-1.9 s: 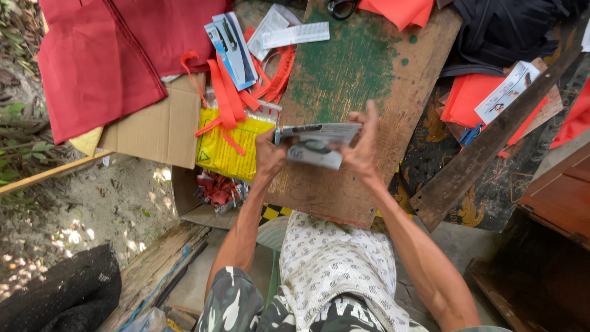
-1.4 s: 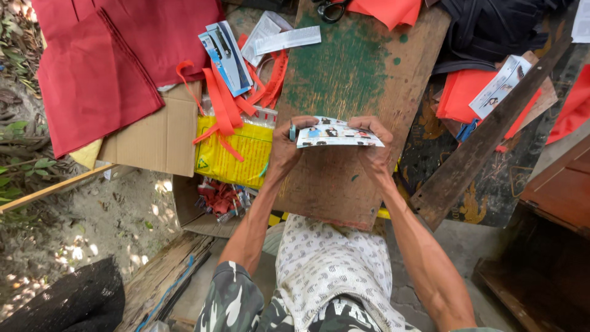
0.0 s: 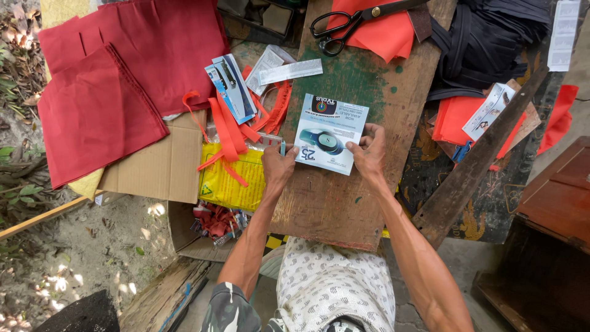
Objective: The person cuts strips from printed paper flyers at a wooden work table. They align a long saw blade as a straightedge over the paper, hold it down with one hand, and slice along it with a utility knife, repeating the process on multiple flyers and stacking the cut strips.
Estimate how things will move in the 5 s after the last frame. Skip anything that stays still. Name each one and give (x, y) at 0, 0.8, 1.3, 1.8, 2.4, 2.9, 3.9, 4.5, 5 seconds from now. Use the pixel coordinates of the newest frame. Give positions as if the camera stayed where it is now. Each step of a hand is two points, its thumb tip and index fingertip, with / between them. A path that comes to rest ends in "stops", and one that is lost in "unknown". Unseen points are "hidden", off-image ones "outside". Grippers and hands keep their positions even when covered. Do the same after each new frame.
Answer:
long rusty saw blade: (488, 148) (488, 148) (488, 148) (488, 148) (480, 158) (350, 156) (328, 171) (323, 162) (320, 162)
light blue utility knife: (283, 148) (282, 150) (295, 148) (284, 142) (279, 136) (290, 136) (284, 207) (290, 231) (284, 234)
left hand: (295, 148)/(292, 146) (295, 149)/(292, 149) (307, 144)/(308, 138) (301, 138)/(301, 128) (295, 133)/(295, 126) (304, 132)/(308, 125) (297, 199)/(297, 210) (304, 226)/(300, 229) (298, 227)/(296, 232)
right hand: (349, 143)/(366, 125) (334, 162)/(335, 131) (333, 162)/(334, 132) (366, 155)/(379, 132) (468, 173)/(469, 169) (355, 186)/(356, 180) (336, 179)/(341, 175) (352, 138)/(341, 106) (357, 141)/(328, 108)

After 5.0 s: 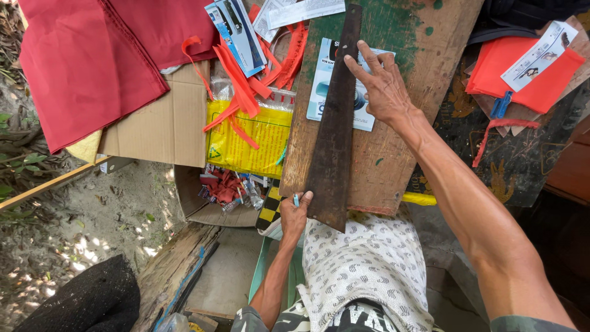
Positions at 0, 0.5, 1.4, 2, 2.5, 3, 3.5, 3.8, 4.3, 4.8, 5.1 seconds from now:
light blue utility knife: (296, 200) (295, 201) (292, 203) (292, 204) (304, 104) (323, 71) (326, 70) (327, 69) (322, 100) (312, 147) (315, 106)
left hand: (310, 193)/(307, 198) (310, 193)/(308, 199) (304, 192)/(305, 210) (302, 196)/(304, 211) (307, 112)/(306, 97) (325, 76)/(324, 71) (325, 75)/(324, 79) (327, 75)/(326, 80) (321, 104)/(319, 108) (311, 156)/(311, 156) (315, 113)/(314, 115)
right hand: (377, 99)/(347, 59) (378, 97)/(343, 60) (377, 100)/(343, 61) (338, 125)/(347, 59) (335, 128)/(344, 59) (334, 134)/(340, 61) (334, 134)/(339, 61) (335, 132)/(339, 62) (334, 130)/(341, 57) (335, 130)/(327, 62) (334, 129)/(339, 55)

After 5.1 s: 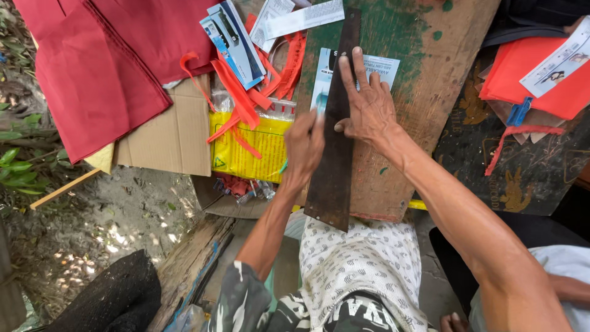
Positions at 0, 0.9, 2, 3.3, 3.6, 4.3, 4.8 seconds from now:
light blue utility knife: (319, 111) (332, 73) (317, 149) (301, 59) (327, 74) stops
left hand: (319, 119)/(318, 120) (333, 78)/(331, 83) (316, 157)/(315, 161) (316, 61)/(291, 35) (329, 80)/(328, 69) (328, 76)/(328, 79) (330, 76)/(329, 76)
right hand: (340, 132)/(344, 56) (343, 135)/(345, 61) (340, 130)/(332, 58) (341, 135)/(350, 56) stops

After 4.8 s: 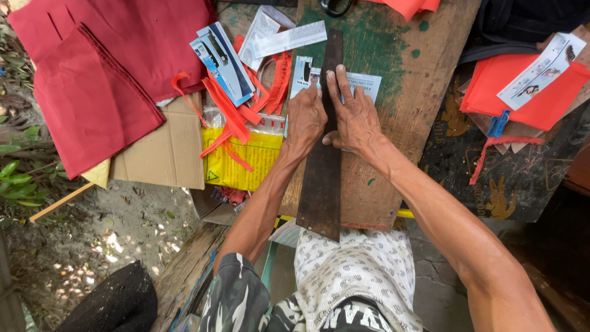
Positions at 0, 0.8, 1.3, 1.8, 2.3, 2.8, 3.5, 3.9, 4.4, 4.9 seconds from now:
light blue printed flyer: (339, 110) (339, 110) (339, 110) (339, 110) (339, 110) (339, 110) (339, 110) (350, 112) (350, 112) (354, 105)
light blue utility knife: (318, 86) (315, 111) (287, 127) (290, 73) (315, 36) (308, 78) (253, 87) (289, 227) (293, 222) (294, 218)
light blue paper strip: (299, 92) (299, 92) (296, 86) (295, 89) (299, 34) (298, 44) stops
white paper strip with red end: hidden hidden (309, 105) (309, 105) (309, 105) (307, 107) (306, 37) stops
left hand: (317, 90)/(317, 90) (316, 123)/(314, 127) (300, 124)/(288, 122) (308, 72)/(291, 59) (317, 39)/(317, 23) (314, 85)/(309, 76) (272, 73)/(259, 72) (308, 219)/(290, 219) (310, 211)/(304, 216) (306, 210)/(306, 218)
right hand: (330, 145)/(333, 72) (335, 138)/(333, 70) (331, 142)/(333, 67) (331, 145)/(334, 70) (330, 146)/(334, 72) (329, 145)/(332, 70) (331, 147)/(337, 74) (345, 109)/(343, 83) (350, 70)/(348, 39) (368, 124)/(367, 92)

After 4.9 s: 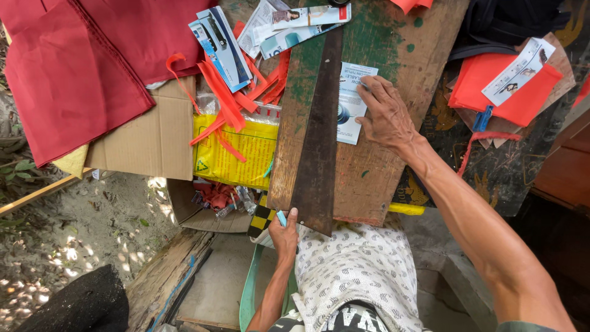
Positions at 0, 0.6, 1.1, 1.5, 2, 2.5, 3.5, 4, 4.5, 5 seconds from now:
long rusty saw blade: (322, 132) (331, 137) (335, 141) (334, 137) (334, 135) (332, 135) (332, 135) (333, 135) (332, 138) (329, 141)
light blue utility knife: (282, 219) (289, 221) (293, 223) (292, 220) (292, 220) (291, 220) (291, 221) (291, 221) (279, 172) (325, 84)
left hand: (294, 210)/(294, 219) (303, 214)/(301, 220) (306, 217)/(306, 219) (305, 213)/(302, 213) (306, 212)/(303, 214) (305, 213)/(304, 216) (305, 213)/(303, 217) (305, 213)/(304, 216) (281, 178)/(288, 175) (326, 88)/(327, 80)
right hand: (360, 121)/(359, 89) (360, 119)/(355, 80) (359, 118)/(351, 79) (358, 117)/(350, 82) (358, 119)/(350, 80) (358, 119)/(349, 82) (357, 120)/(348, 81) (342, 125)/(348, 80) (332, 138)/(345, 79) (332, 141)/(342, 80)

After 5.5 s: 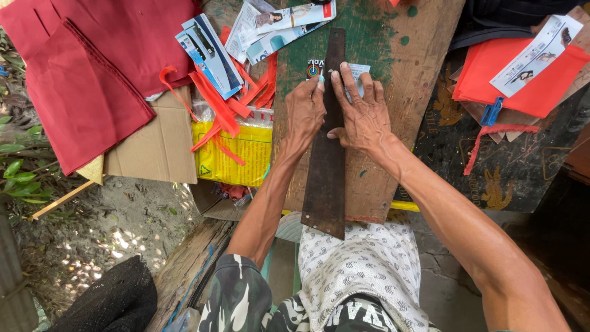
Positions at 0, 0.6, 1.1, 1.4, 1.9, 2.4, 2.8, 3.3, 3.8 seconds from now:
light blue utility knife: (321, 79) (323, 82) (319, 114) (314, 153) (323, 93) (324, 79) (324, 81) (320, 109) (312, 158)
left hand: (320, 83)/(321, 77) (322, 88)/(323, 85) (318, 121)/(320, 117) (314, 153)/(315, 154) (322, 96)/(323, 91) (322, 81)/(324, 82) (324, 83)/(323, 90) (320, 112)/(320, 117) (312, 159)/(313, 163)
right hand: (335, 140)/(337, 74) (334, 138)/(336, 73) (336, 135)/(329, 73) (337, 135)/(325, 75) (336, 137)/(340, 70) (337, 139)/(337, 71) (336, 140)/(337, 72) (337, 136)/(334, 70) (334, 136)/(322, 72)

